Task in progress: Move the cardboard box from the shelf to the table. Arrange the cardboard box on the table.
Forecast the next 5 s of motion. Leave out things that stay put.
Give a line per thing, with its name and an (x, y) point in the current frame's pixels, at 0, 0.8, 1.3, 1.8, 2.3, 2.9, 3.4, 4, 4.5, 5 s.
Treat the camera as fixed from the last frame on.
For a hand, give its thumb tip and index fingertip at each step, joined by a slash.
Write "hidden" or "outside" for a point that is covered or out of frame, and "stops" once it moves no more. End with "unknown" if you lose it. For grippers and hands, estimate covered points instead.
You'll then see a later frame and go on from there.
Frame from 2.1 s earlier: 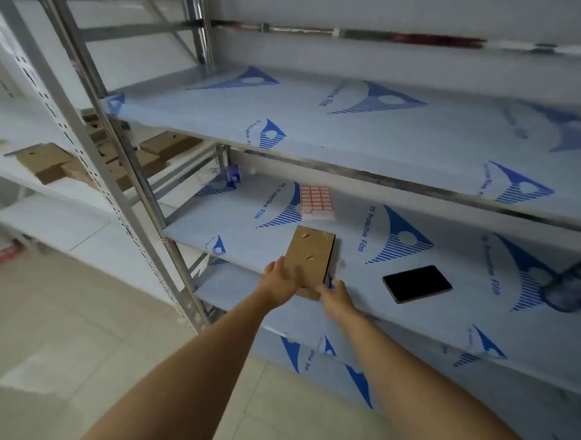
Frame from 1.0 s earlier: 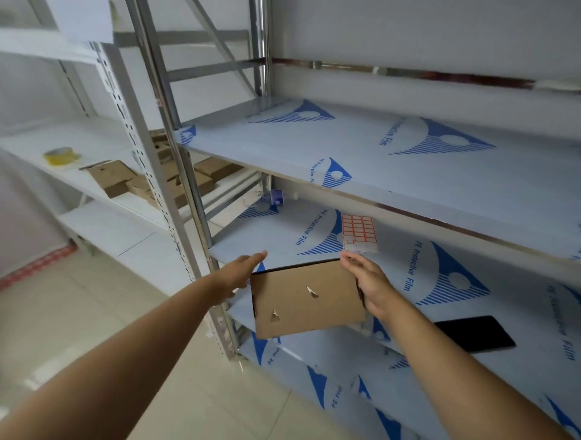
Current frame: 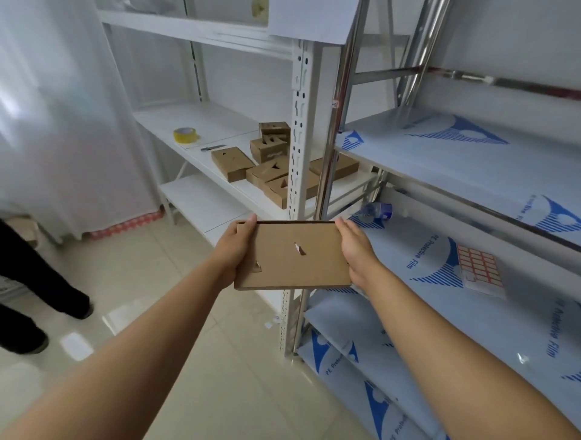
flat cardboard box with two small tears: (293, 255) (263, 226) (252, 224) (230, 203) (230, 180) (226, 161) (213, 151) (223, 145) (231, 131) (229, 131)
left hand: (254, 214)/(257, 230) (237, 189)/(238, 203) (227, 183)/(229, 194) (203, 165)/(208, 177) (210, 143)/(214, 153) (208, 128)/(214, 141) (197, 118)/(204, 129) (210, 115)/(214, 129) (210, 112)/(215, 122) (213, 121)/(216, 126)
right hand: (338, 216)/(329, 229) (301, 194)/(294, 203) (285, 199)/(279, 203) (259, 180)/(252, 185) (262, 163)/(258, 165) (246, 138)/(244, 143) (227, 131)/(225, 132) (239, 126)/(241, 130) (234, 125)/(243, 130) (212, 144)/(223, 145)

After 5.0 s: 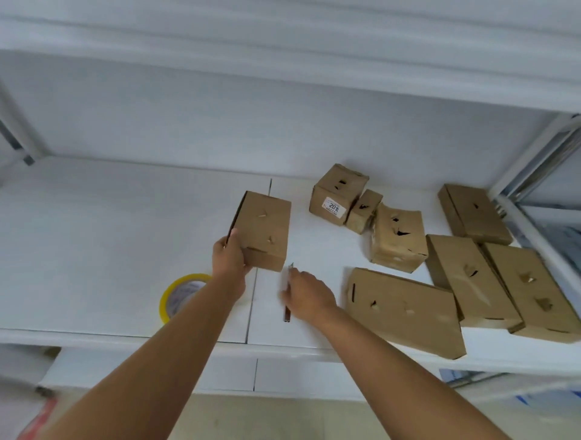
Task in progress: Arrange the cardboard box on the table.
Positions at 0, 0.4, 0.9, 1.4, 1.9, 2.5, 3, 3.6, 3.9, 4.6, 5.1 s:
flat cardboard box with two small tears: (261, 229) (284, 237) (292, 234) (290, 234) (290, 234) (290, 234) (290, 234) (278, 228) (292, 224) stops
flat cardboard box with a triangular hole: (404, 310) (404, 310) (404, 310) (404, 310) (404, 310) (404, 310) (404, 310) (404, 310) (404, 310) (391, 304) (407, 298)
small narrow cardboard box: (364, 210) (364, 210) (364, 210) (369, 204) (364, 212) (369, 222) (366, 210) (368, 206) (368, 210) (368, 218) (368, 218)
squat dented cardboard box: (399, 237) (399, 237) (398, 234) (408, 234) (405, 232) (405, 223) stops
slim metal utility knife: (289, 295) (314, 302) (314, 301) (314, 301) (314, 301) (314, 301) (314, 301) (314, 301) (314, 301) hidden hidden
left hand: (236, 232)/(237, 237) (258, 249)/(260, 254) (277, 232)/(265, 217) (372, 225)/(373, 207) (366, 229)/(362, 209) (358, 202)/(325, 173) (344, 208)/(305, 178) (301, 217)/(272, 208) (297, 203)/(281, 195) (377, 326)/(391, 266) (336, 284)/(318, 262)
right hand: (285, 286)/(292, 270) (320, 295)/(317, 289) (371, 226)/(398, 212) (391, 239)/(425, 232) (391, 239)/(423, 226) (378, 239)/(390, 218) (342, 231)/(350, 218) (354, 217)/(342, 202) (364, 221)/(363, 200) (412, 347)/(414, 284) (391, 325)/(433, 294)

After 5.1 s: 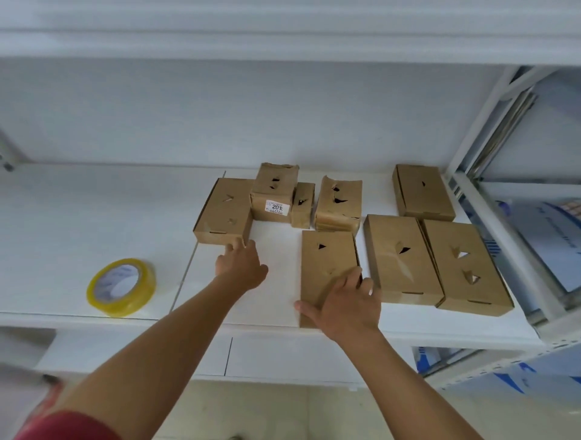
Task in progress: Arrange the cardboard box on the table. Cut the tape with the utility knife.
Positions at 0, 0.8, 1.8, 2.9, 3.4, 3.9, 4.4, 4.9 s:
yellow tape roll: (121, 287) (121, 287) (115, 280) (171, 281) (176, 276) (191, 272) (186, 265) (182, 277)
slim metal utility knife: hidden (230, 274) (192, 270) stops
left hand: (263, 265)/(249, 245) (187, 255)/(183, 246) (157, 275)/(159, 271) (186, 245)/(192, 246) (186, 230)/(197, 232) (174, 215)/(180, 222) (106, 232)/(111, 228) (85, 284)/(86, 279)
right hand: (298, 299)/(352, 270) (222, 292)/(236, 290) (183, 274)/(190, 280) (171, 235)/(173, 238) (190, 232)/(202, 230) (181, 278)/(196, 269) (176, 297)/(186, 288) (185, 309)/(188, 295)

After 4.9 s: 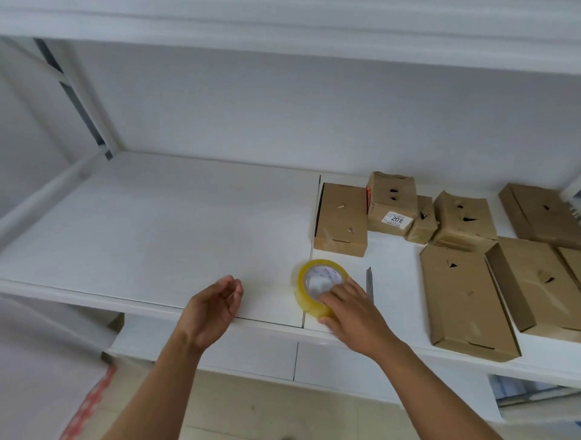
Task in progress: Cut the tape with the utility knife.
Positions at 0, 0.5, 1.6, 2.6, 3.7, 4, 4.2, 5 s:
yellow tape roll: (322, 287) (325, 289) (311, 287) (311, 287) (328, 283) (300, 284) (300, 284) (309, 282)
slim metal utility knife: (369, 286) (369, 286) (313, 245) (293, 258) (364, 296) (323, 232) (289, 236) (323, 259)
left hand: (228, 284)/(233, 280) (231, 275)/(232, 271) (226, 270)/(229, 265) (221, 282)/(218, 270) (239, 266)/(238, 263) (239, 258)/(239, 259) (236, 258)/(238, 259) (230, 267)/(233, 265)
right hand: (321, 320)/(321, 305) (323, 317)/(321, 301) (309, 252)/(309, 244) (296, 259)/(286, 264) (340, 297)/(353, 298) (318, 216)/(313, 213) (284, 244)/(274, 237) (317, 254)/(324, 258)

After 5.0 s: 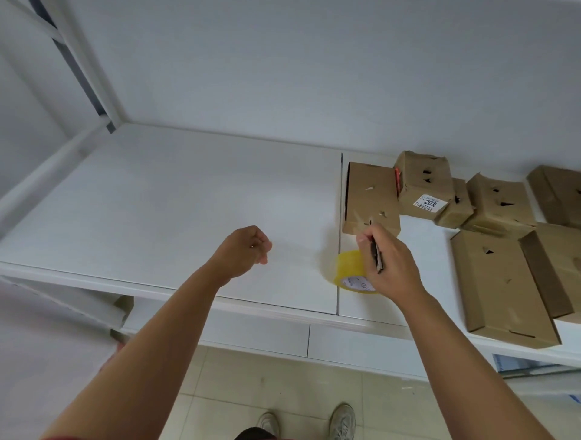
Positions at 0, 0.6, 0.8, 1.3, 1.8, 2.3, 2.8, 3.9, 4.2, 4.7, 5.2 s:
yellow tape roll: (359, 272) (386, 284) (392, 276) (374, 257) stops
slim metal utility knife: (375, 249) (376, 250) (371, 243) (372, 229) (336, 220) (323, 231) (318, 242) (324, 237) (320, 245) (294, 234) (297, 253)
strip of clear tape: hidden hidden hidden hidden hidden hidden hidden hidden (282, 269) (274, 269) (268, 270)
left hand: (260, 252)/(265, 251) (268, 250)/(269, 254) (272, 244)/(274, 248) (263, 248)/(263, 254) (258, 273)/(259, 274) (253, 274)/(252, 270) (251, 276)/(253, 278) (242, 271)/(249, 274) (250, 271)/(250, 275) (247, 268)/(247, 274) (244, 274)/(247, 277)
right hand: (360, 241)/(366, 245) (370, 248)/(378, 236) (362, 232)/(372, 230) (355, 228)/(353, 223) (321, 231)/(320, 234) (309, 243)/(308, 245) (306, 254)/(307, 261) (310, 248)/(310, 256) (308, 243)/(299, 233) (307, 228)/(306, 225) (309, 239)/(293, 232)

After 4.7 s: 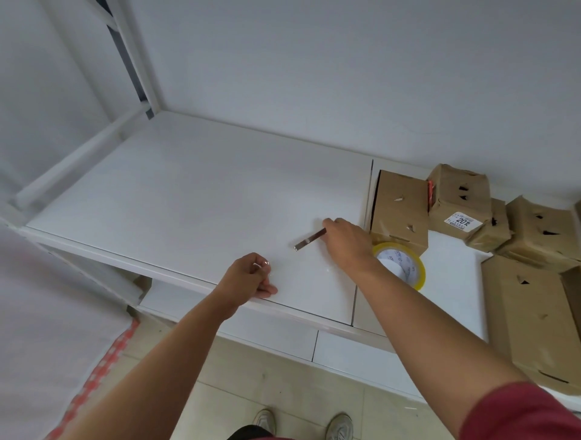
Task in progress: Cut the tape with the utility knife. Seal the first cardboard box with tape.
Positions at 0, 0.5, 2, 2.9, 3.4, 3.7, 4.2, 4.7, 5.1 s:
flat cardboard box with a triangular hole: (533, 322) (533, 322) (533, 322) (533, 322) (533, 322) (533, 322) (529, 320) (495, 319) (499, 319)
slim metal utility knife: (316, 237) (317, 257) (303, 241) (312, 250) stops
strip of clear tape: (292, 270) (287, 270) (262, 235) (278, 212) (414, 250) (569, 306) outside outside outside
left hand: (266, 266)/(265, 272) (262, 271)/(265, 275) (233, 225)/(236, 229) (247, 206)/(248, 213) (382, 235)/(391, 240) (515, 288)/(500, 284) outside/(538, 318) (479, 356)/(508, 319) (489, 345)/(503, 312)
right hand: (331, 233)/(329, 230) (331, 245)/(316, 235) (327, 255)/(321, 245) (319, 228)/(319, 241) (438, 267)/(438, 270) outside outside outside outside

